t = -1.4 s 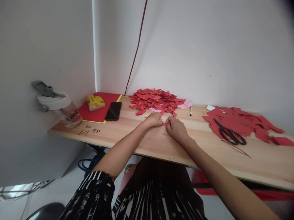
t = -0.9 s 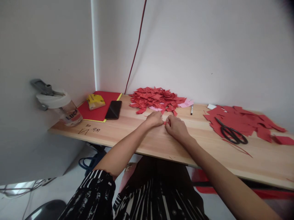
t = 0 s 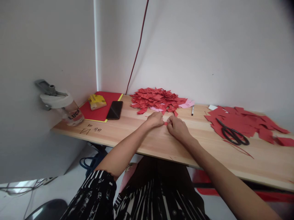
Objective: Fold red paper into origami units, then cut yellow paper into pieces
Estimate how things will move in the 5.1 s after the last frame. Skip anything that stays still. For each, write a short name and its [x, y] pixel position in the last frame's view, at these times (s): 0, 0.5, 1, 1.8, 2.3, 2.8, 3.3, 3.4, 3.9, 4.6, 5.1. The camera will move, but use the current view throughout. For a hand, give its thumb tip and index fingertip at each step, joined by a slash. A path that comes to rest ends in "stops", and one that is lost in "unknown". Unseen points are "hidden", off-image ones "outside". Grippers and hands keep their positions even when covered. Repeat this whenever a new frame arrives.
left hand: [163, 123]/[162, 121] [162, 122]/[162, 122] [162, 122]/[162, 122] [162, 123]/[161, 123] [166, 121]/[166, 121] [167, 122]/[166, 123] [169, 119]/[166, 119] [168, 119]/[165, 120] [161, 122]/[160, 123] [165, 134]/[165, 126] [162, 134]/[166, 129]
right hand: [170, 123]/[168, 123] [171, 124]/[168, 123] [171, 124]/[168, 122] [169, 124]/[168, 124] [172, 121]/[172, 123] [174, 117]/[173, 117] [170, 119]/[172, 123] [171, 118]/[173, 123] [166, 123]/[163, 116] [165, 127]/[161, 118] [172, 127]/[162, 118]

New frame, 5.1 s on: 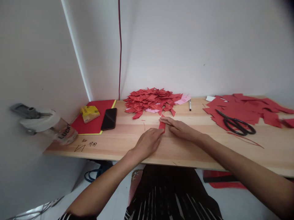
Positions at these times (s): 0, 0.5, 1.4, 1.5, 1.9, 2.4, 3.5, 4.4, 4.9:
small folded red paper: [162, 125] [167, 129] [169, 122] [169, 123] [168, 121] stops
left hand: [161, 138]/[165, 132] [164, 140]/[164, 137] [167, 131]/[167, 134] [168, 131]/[168, 133] [169, 132]/[170, 132] [166, 131]/[169, 129] stops
right hand: [170, 128]/[159, 120] [176, 127]/[164, 121] [175, 125]/[167, 119] [173, 129]/[167, 121] [170, 132]/[166, 128] [171, 129]/[168, 129] [172, 125]/[173, 126] stops

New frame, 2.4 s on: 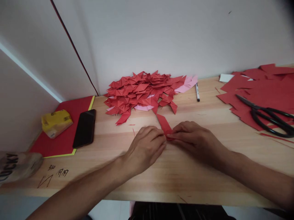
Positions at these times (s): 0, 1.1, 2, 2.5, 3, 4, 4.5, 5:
left hand: [166, 146]/[169, 140] [165, 148]/[171, 142] [165, 149]/[170, 140] [164, 148]/[170, 141] [165, 148]/[170, 141] [168, 153]/[172, 141] stops
right hand: [173, 139]/[168, 139] [173, 132]/[175, 133] [171, 131]/[177, 133] [170, 130]/[175, 132] [169, 129]/[177, 132] [168, 128]/[176, 131] [173, 130]/[180, 137] [174, 130]/[180, 136]

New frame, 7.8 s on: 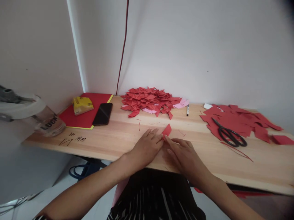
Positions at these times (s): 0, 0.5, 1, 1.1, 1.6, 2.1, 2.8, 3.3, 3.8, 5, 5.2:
small folded red paper: [166, 131] [164, 133] [166, 135] [166, 135] [167, 135] [167, 135] [164, 137] [163, 135] [163, 136] [167, 140] [167, 140]
left hand: [159, 145]/[164, 140] [157, 149]/[164, 142] [152, 146]/[163, 142] [154, 146]/[163, 142] [154, 149]/[162, 142] [154, 149]/[162, 141] [154, 139]/[160, 134] [155, 141]/[160, 133] [153, 139]/[159, 134] [164, 135]/[163, 136] [162, 133]/[161, 136]
right hand: [170, 148]/[164, 137] [168, 146]/[163, 135] [167, 144]/[162, 134] [167, 144]/[163, 134] [166, 147]/[163, 135] [166, 146]/[162, 135] [168, 150]/[166, 138] [160, 150]/[159, 136] [167, 152]/[163, 140] [177, 159]/[170, 150] [177, 158]/[170, 150]

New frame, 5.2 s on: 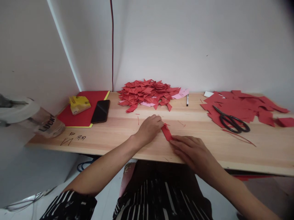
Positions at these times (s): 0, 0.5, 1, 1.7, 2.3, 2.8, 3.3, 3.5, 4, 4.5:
small folded red paper: [166, 132] [163, 123] [158, 121] [161, 122] [158, 119] stops
left hand: [162, 125]/[161, 128] [158, 116]/[162, 117] [160, 118]/[157, 109] [161, 120]/[159, 112] [163, 123]/[160, 111] [162, 118]/[159, 114] [160, 115]/[161, 116] [162, 117]/[161, 117] [162, 119]/[160, 118] [161, 117]/[160, 119]
right hand: [177, 149]/[170, 142] [171, 131]/[165, 125] [163, 126]/[161, 125] [165, 126]/[161, 123] [163, 123]/[164, 124] [163, 119]/[166, 123] [162, 120]/[166, 123] [162, 120]/[166, 123] [162, 120]/[166, 124] [162, 120]/[163, 124]

